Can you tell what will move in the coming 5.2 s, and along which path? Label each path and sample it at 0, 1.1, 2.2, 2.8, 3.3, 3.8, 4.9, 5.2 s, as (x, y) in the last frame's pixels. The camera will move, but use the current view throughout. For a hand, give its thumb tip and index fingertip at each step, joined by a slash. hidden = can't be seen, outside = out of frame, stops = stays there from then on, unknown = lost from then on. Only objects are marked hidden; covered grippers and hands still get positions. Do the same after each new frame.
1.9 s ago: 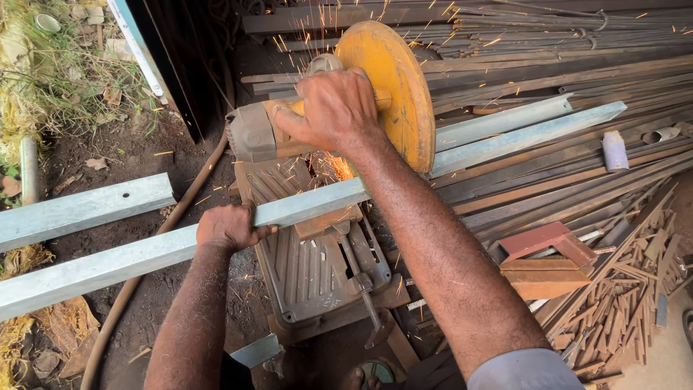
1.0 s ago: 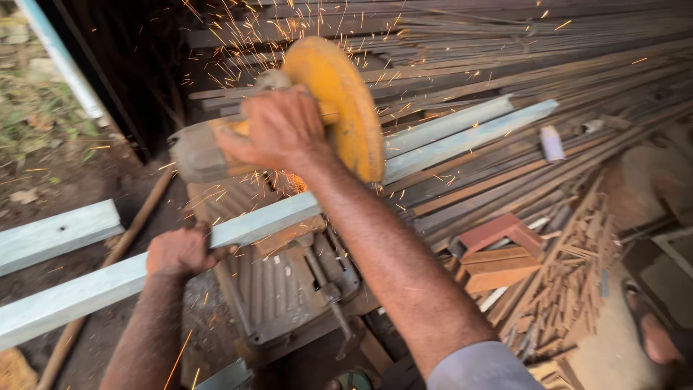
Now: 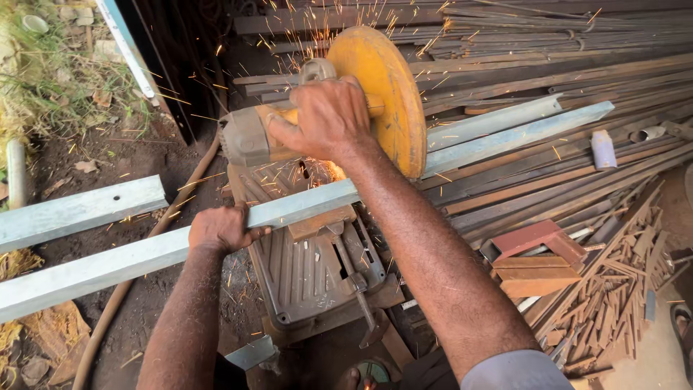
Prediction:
yellow chop saw: (344, 121) (330, 110) (327, 104) (329, 99) (332, 93) (331, 88) (331, 82) (331, 81)
long galvanized steel angle bar: (306, 204) (297, 190) (295, 182) (297, 177) (299, 172) (299, 169) (299, 162) (299, 160)
left hand: (273, 229)/(241, 212) (267, 215)/(235, 192) (266, 205)/(234, 191) (269, 199)/(237, 186) (272, 194)/(241, 179) (271, 190)/(241, 177) (274, 184)/(243, 172) (274, 182)/(242, 171)
right hand: (271, 117)/(306, 115) (265, 112)/(294, 108) (263, 105)/(293, 102) (267, 102)/(294, 97) (273, 97)/(298, 94) (273, 94)/(297, 88) stops

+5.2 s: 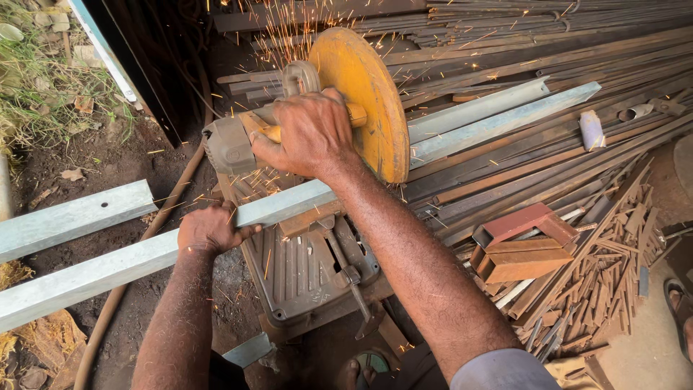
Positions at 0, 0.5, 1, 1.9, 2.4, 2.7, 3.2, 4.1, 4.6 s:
yellow chop saw: (327, 124) (327, 121) (326, 120) (325, 115) (319, 112) (316, 111) (313, 109) (309, 97) (306, 96)
long galvanized steel angle bar: (292, 200) (291, 200) (291, 198) (289, 195) (286, 192) (284, 192) (282, 188) (280, 181) (276, 181)
left hand: (264, 229)/(227, 216) (262, 228)/(227, 215) (262, 227)/(225, 214) (262, 223)/(226, 210) (259, 219)/(222, 206) (257, 219)/(220, 209) (255, 215)/(219, 207) (253, 207)/(218, 195) (249, 205)/(214, 193)
right hand: (259, 139)/(288, 128) (257, 139)/(286, 126) (258, 137)/(284, 125) (257, 134)/(279, 117) (252, 132)/(278, 116) (251, 133)/(274, 117) (249, 130)/(272, 115) (248, 120)/(272, 107) (243, 118)/(269, 106)

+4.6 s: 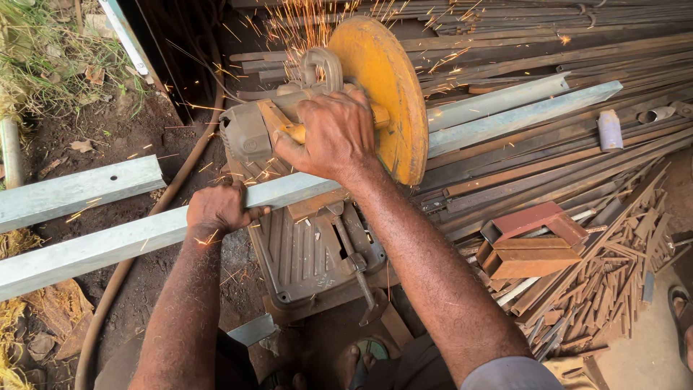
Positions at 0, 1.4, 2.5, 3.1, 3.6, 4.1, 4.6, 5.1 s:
yellow chop saw: (346, 114) (333, 108) (329, 102) (326, 98) (322, 90) (322, 87) (321, 86) (318, 82)
long galvanized steel angle bar: (300, 187) (290, 186) (286, 180) (283, 178) (280, 174) (281, 172) stops
left hand: (271, 211)/(236, 195) (260, 208)/(226, 192) (257, 204)/(220, 187) (253, 202)/(218, 186) (253, 198)/(215, 184) (252, 196)/(215, 182) (251, 194)/(214, 179) (252, 191)/(213, 176)
right hand: (280, 133)/(307, 121) (267, 134)/(293, 119) (265, 133)/(292, 118) (260, 129)/(288, 113) (260, 122)/(290, 107) stops

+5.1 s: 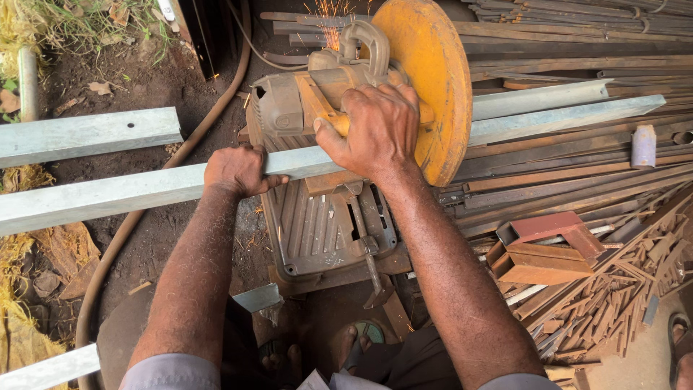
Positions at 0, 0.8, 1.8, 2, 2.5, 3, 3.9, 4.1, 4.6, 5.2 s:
yellow chop saw: (382, 93) (382, 97) (387, 108) (387, 108) (388, 112) (388, 116) (389, 121) stops
long galvanized steel angle bar: (316, 161) (316, 164) (320, 170) (319, 170) (320, 174) (321, 176) stops
left hand: (290, 182)/(253, 163) (290, 186)/(253, 167) (293, 191)/(256, 173) (293, 192)/(256, 174) (295, 196)/(258, 177) (294, 198)/(257, 181) stops
right hand: (323, 124)/(351, 114) (324, 130)/(352, 120) (332, 140)/(358, 129) (331, 140)/(358, 131) (334, 145)/(361, 135) (336, 148)/(364, 140) (337, 153)/(364, 143) (337, 153)/(363, 141) (337, 154)/(365, 144) (339, 155)/(366, 146)

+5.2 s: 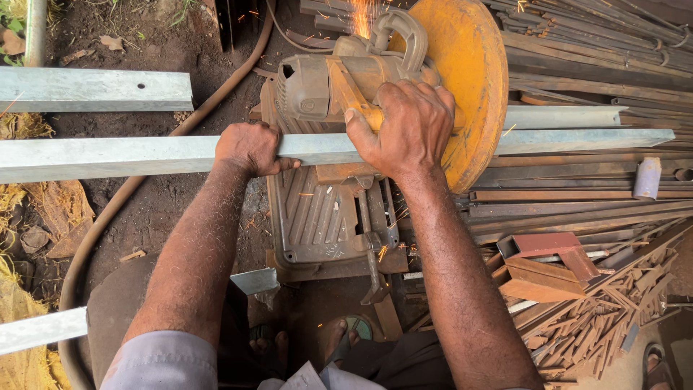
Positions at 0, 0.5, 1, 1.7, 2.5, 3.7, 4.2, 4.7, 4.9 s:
yellow chop saw: (412, 87) (412, 86) (412, 88) (413, 85) (414, 80) (433, 12) outside outside outside
long galvanized steel angle bar: (329, 148) (330, 149) (332, 148) (331, 147) (325, 144) (325, 141) (326, 128) (326, 125) (324, 130)
left hand: (301, 169)/(264, 145) (302, 169)/(264, 146) (303, 168)/(264, 145) (304, 166)/(266, 144) (295, 164)/(261, 143) (293, 162)/(256, 135) (295, 150)/(260, 123) (292, 146)/(262, 121) (255, 152)/(248, 123)
right hand: (354, 117)/(383, 110) (356, 116)/(384, 110) (356, 115)/(384, 108) (356, 114)/(384, 105) (351, 103)/(380, 88) outside unknown

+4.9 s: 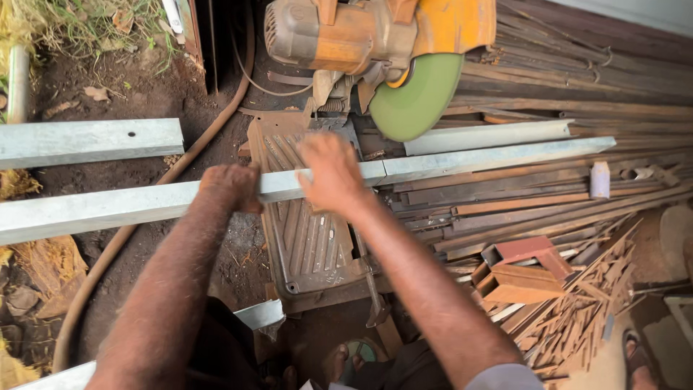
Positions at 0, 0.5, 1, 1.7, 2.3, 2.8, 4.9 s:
long galvanized steel angle bar: (319, 180) (325, 188) (275, 180) (331, 190) (338, 178) (336, 172) (325, 165)
left hand: (262, 205)/(253, 180) (245, 211)/(239, 189) (263, 188)/(262, 170) (263, 215)/(269, 200) (293, 180)/(258, 167) (288, 171)/(253, 182) (280, 165)/(245, 174)
right hand: (302, 167)/(308, 138) (306, 196)/(296, 171) (304, 183)/(299, 160) (320, 203)/(318, 194) (318, 224)/(329, 193) (296, 213)/(303, 191) outside

